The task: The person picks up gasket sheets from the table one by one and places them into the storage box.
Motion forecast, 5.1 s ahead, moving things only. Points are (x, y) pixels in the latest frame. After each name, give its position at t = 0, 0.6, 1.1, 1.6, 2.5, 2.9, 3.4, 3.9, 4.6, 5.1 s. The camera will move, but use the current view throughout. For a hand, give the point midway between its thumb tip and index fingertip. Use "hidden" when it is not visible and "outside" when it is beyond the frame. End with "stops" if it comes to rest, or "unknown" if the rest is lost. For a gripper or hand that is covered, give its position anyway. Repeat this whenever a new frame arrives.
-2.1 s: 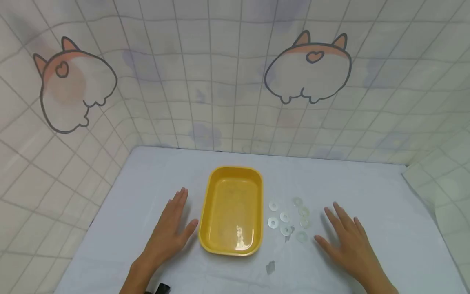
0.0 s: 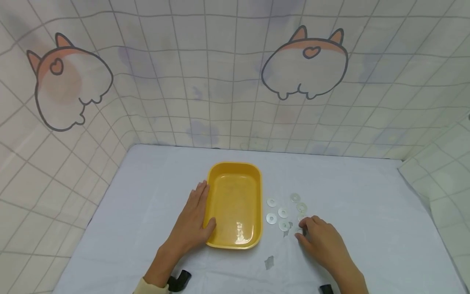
round silver metal gasket: (300, 231) (300, 231) (298, 231) (298, 231) (298, 231) (296, 229) (290, 224) (278, 214) (271, 205) (262, 200)
right hand: (296, 230) (298, 230) (298, 231) (298, 232) (296, 230) (294, 227) (286, 222) (276, 214) (267, 205) (258, 199)

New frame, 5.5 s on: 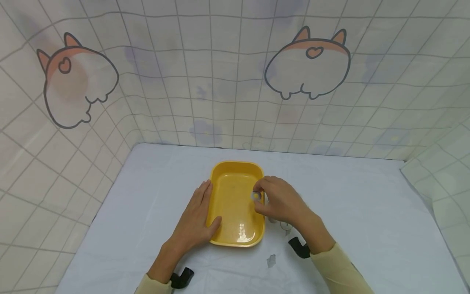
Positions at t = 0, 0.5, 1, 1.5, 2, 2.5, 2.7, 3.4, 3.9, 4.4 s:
round silver metal gasket: (256, 197) (248, 193) (242, 192) stops
right hand: (254, 196) (247, 193) (244, 192) (245, 189) (258, 191) (275, 201) (278, 206) (283, 221) stops

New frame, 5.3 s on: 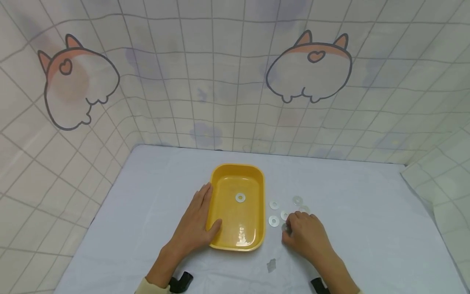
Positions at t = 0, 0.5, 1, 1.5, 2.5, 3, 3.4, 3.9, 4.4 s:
round silver metal gasket: (286, 228) (285, 228) (286, 229) (287, 230) (285, 226) (283, 218) (281, 213) (278, 210) (273, 210)
right hand: (286, 227) (286, 227) (285, 227) (286, 228) (284, 224) (281, 216) (279, 212) (276, 208) (272, 208)

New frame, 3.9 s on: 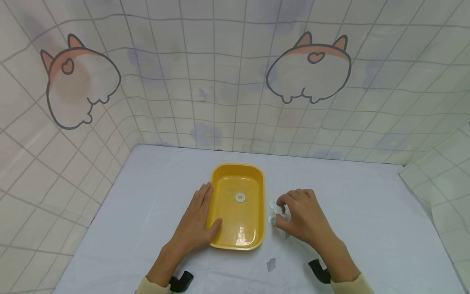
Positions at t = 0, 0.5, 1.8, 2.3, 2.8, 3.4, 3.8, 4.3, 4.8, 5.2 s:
round silver metal gasket: (278, 210) (273, 209) (247, 194) (236, 189) (229, 188) (226, 197) stops
right hand: (276, 208) (272, 207) (246, 193) (235, 188) (229, 186) (231, 183) (247, 187) (262, 193) (280, 202) (291, 207)

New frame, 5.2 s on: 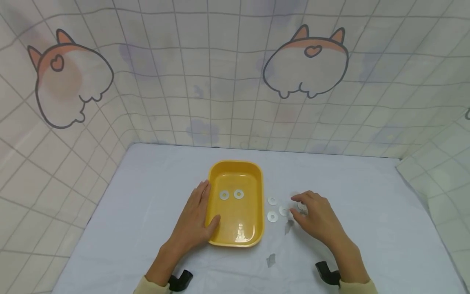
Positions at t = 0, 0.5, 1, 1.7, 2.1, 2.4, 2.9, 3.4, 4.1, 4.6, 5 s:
round silver metal gasket: hidden (304, 216) (304, 216) (302, 216) (302, 216) (302, 216) (302, 217) (301, 217) (301, 217) (295, 214) (291, 211)
right hand: (289, 203) (297, 212) (299, 214) (300, 215) (301, 217) (300, 216) (300, 216) (300, 216) (297, 217) (292, 212) (289, 211)

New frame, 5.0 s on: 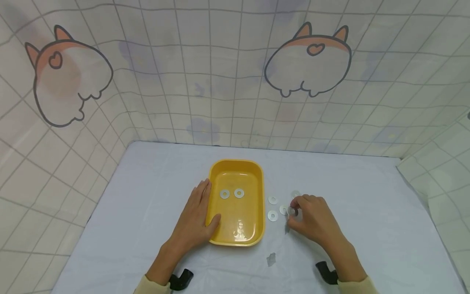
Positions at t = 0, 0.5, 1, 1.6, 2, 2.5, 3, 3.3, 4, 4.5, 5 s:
round silver metal gasket: (292, 211) (287, 208) (282, 205) (277, 199) (269, 195) (260, 191) (250, 190) (246, 189) (237, 192) (234, 194) (232, 200)
right hand: (290, 210) (286, 207) (280, 205) (274, 199) (266, 195) (257, 191) (247, 190) (244, 189) (237, 192) stops

